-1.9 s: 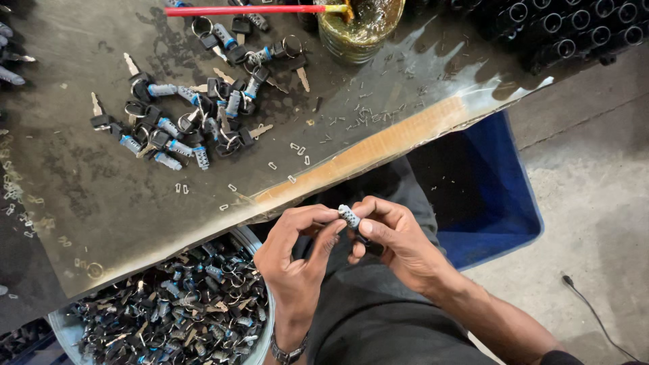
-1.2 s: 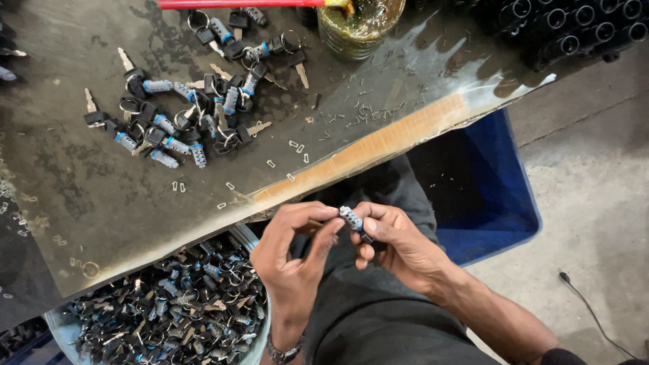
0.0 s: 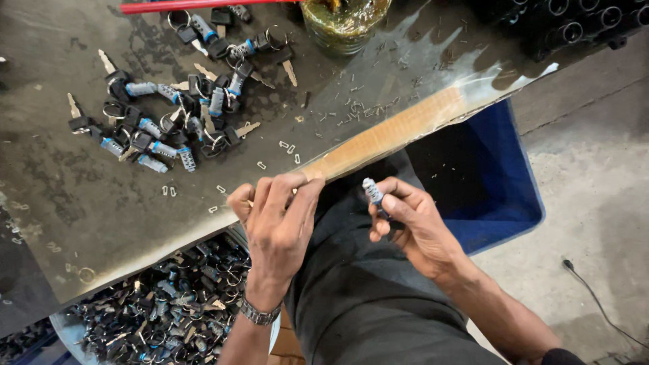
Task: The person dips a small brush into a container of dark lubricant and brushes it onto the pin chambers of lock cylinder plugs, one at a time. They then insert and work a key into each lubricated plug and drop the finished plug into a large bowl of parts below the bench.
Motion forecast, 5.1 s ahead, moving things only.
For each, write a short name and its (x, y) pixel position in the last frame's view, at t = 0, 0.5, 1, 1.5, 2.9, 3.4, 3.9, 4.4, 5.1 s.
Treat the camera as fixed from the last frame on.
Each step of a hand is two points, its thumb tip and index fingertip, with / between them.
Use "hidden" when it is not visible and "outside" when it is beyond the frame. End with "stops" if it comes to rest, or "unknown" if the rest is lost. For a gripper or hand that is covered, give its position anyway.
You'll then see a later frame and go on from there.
small red-handled brush: (223, 2) (223, 2) (223, 2) (223, 2) (223, 2) (223, 2) (213, 71) (257, 215) (204, 121)
lock plug with black keys: (373, 193) (371, 197) (359, 215) (359, 216) (354, 215) (359, 208) (363, 196) (360, 202) (356, 197)
left hand: (320, 188)/(319, 178) (339, 231)/(335, 222) (342, 226)/(335, 215) (343, 226)/(334, 217) (339, 224)/(329, 212) (260, 73)/(224, 32) (183, 69)/(193, 61) (232, 217)/(237, 215) (186, 116)/(194, 117)
right hand: (387, 197)/(376, 198) (383, 206)/(376, 201) (367, 225)/(362, 214) (369, 229)/(366, 215) (369, 217)/(362, 225) (373, 212)/(366, 208) (378, 202)/(368, 200) (373, 202)/(366, 203) (370, 199)/(361, 195)

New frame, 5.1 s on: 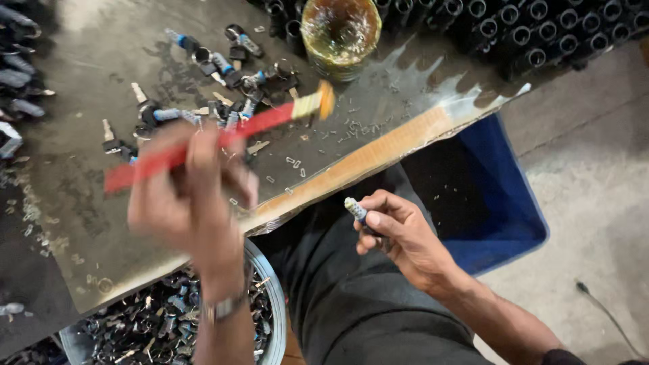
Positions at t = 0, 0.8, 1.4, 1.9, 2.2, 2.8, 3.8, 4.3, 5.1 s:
small red-handled brush: (223, 137) (257, 48) stops
lock plug with black keys: (231, 124) (231, 124) (231, 124) (231, 124) (231, 124) hidden (342, 242) stops
left hand: (207, 134)/(213, 136) (318, 173)/(322, 157) (326, 205)/(327, 177) (330, 196)/(325, 188) (311, 218)/(305, 212) (300, 235)/(296, 233) (321, 247)/(312, 243) (322, 247)/(313, 238) (327, 246)/(317, 240)
right hand: (371, 213)/(363, 210) (275, 303)/(257, 272) (330, 243)/(320, 231) (338, 236)/(330, 223) (347, 228)/(339, 214) (260, 122)/(252, 105) (344, 251)/(334, 244) (343, 251)/(329, 238) (345, 249)/(332, 232)

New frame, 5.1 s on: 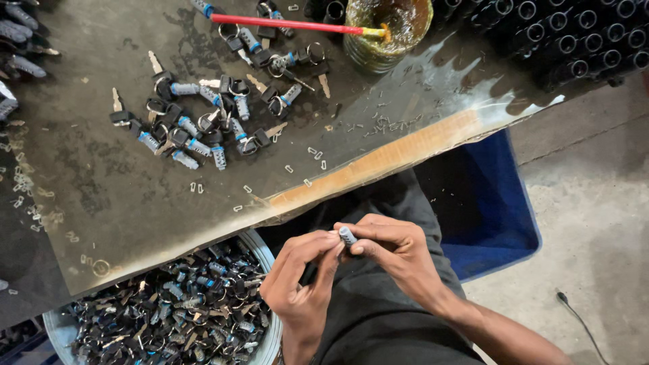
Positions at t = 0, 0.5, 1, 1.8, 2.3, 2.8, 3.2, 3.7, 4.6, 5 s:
small red-handled brush: (299, 25) (299, 25) (305, 26) (285, 29) (269, 166) (277, 215) (280, 221) (301, 15) stops
lock plug with black keys: (348, 237) (349, 239) (364, 221) (364, 204) (369, 198) (364, 204) (362, 208) (343, 207) hidden hidden
lock plug with black keys: (237, 130) (237, 130) (237, 130) (237, 130) (237, 130) (237, 130) (237, 130) (246, 139) (261, 156) (367, 222)
left hand: (338, 242)/(329, 235) (345, 244)/(334, 238) (287, 29)/(280, 7) (257, 24)/(261, 22) (235, 167)/(243, 165) (259, 218)/(262, 213) (261, 220)/(266, 214) (307, 25)/(298, 10) (250, 176)/(243, 162) (332, 235)/(330, 226)
right hand: (354, 247)/(341, 228) (358, 250)/(346, 226) (374, 228)/(352, 211) (376, 208)/(354, 196) (381, 206)/(365, 195) (377, 210)/(362, 204) (375, 210)/(359, 206) (362, 229)/(344, 205) (329, 234)/(293, 240) (360, 232)/(337, 230)

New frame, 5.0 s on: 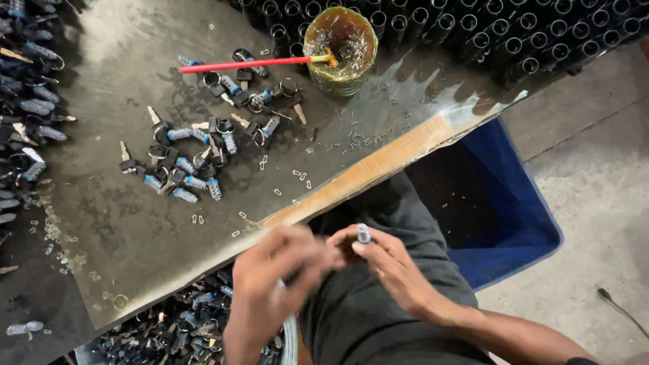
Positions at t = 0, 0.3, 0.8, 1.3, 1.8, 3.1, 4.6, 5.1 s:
small red-handled brush: (258, 63) (258, 63) (258, 63) (258, 63) (258, 63) (258, 66) (285, 235) (273, 240)
lock plug with black keys: (363, 234) (382, 242) (365, 240) (359, 249) (367, 270) (377, 223) (374, 221) (368, 218)
left hand: (326, 250)/(322, 241) (340, 203)/(331, 178) (341, 248)/(338, 239) (340, 251)/(337, 244) (350, 269)/(349, 263) (255, 92)/(227, 69) (260, 238)/(268, 233) (259, 246)/(265, 239)
right hand: (358, 245)/(336, 245) (393, 239)/(370, 251) (371, 249)/(357, 242) (362, 260)/(360, 240) (370, 282)/(368, 258) (386, 231)/(372, 225) (386, 225)/(373, 215) (383, 224)/(369, 218)

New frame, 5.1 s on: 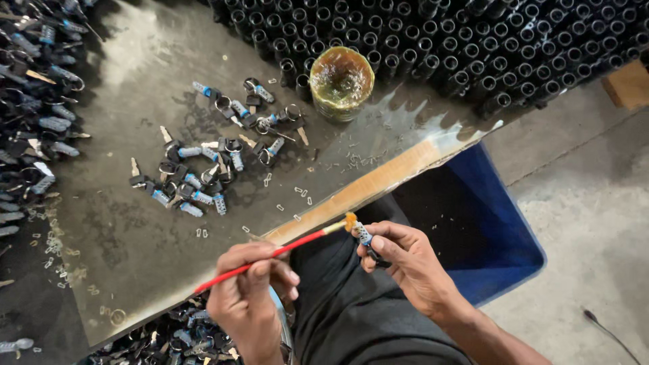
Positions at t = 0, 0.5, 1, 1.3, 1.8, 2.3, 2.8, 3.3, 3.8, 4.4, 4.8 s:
small red-handled brush: (277, 252) (264, 239) (276, 97) stops
lock plug with black keys: (363, 235) (360, 231) (354, 241) (217, 320) hidden hidden hidden hidden hidden hidden hidden
lock plug with black keys: (220, 204) (220, 204) (220, 204) (220, 204) (216, 198) (326, 256) (357, 263) (355, 250) (368, 244) (367, 257) (368, 259)
left hand: (261, 259)/(266, 253) (250, 240)/(253, 233) (255, 142)/(244, 135) (192, 229)/(192, 218) (219, 200)/(205, 200) (313, 248)/(300, 232) (317, 189)/(319, 169) (336, 203)/(322, 172) (337, 237)/(334, 229) (360, 262)/(353, 256) (361, 267)/(352, 260)
right hand: (378, 240)/(364, 235) (374, 236)/(358, 232) (366, 263)/(349, 238) (246, 354)/(230, 309) (315, 291)/(304, 275) (324, 261)/(318, 270) (362, 269)/(347, 274) (357, 255)/(348, 254) (368, 258)/(374, 250) (365, 274)/(372, 262) (369, 272)/(378, 260)

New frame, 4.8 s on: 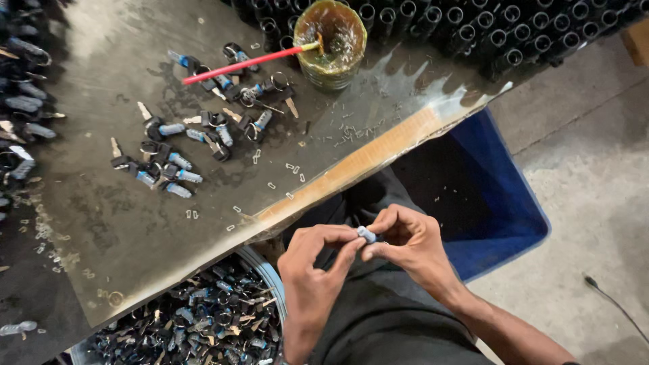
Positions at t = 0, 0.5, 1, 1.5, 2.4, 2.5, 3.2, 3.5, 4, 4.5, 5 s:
small red-handled brush: (253, 62) (255, 60) (256, 26) (221, 115) (275, 226) (271, 230) (250, 35) (253, 59) stops
lock plug with black keys: (366, 235) (371, 225) (373, 217) (365, 200) (358, 209) (360, 212) (348, 208) (306, 229) hidden hidden hidden
lock plug with black keys: (263, 120) (263, 120) (263, 120) (263, 120) (263, 120) (263, 120) (263, 120) (263, 120) (260, 117) (326, 215) (370, 231)
left hand: (359, 244)/(349, 237) (264, 83)/(242, 60) (246, 20)/(250, 19) (203, 111)/(213, 110) (266, 225)/(270, 219) (270, 225)/(275, 219) (257, 31)/(259, 25) (185, 153)/(178, 146) (266, 126)/(252, 115) (313, 220)/(303, 206) (330, 169)/(317, 142)
right hand: (368, 248)/(377, 235) (377, 235)/(373, 228) (381, 224)/(372, 220) (376, 210)/(362, 204) (372, 217)/(364, 221) (372, 218)/(365, 222) (364, 215)/(347, 203) (329, 254)/(309, 230) (301, 283)/(289, 259) (341, 248)/(339, 211) (375, 229)/(351, 242)

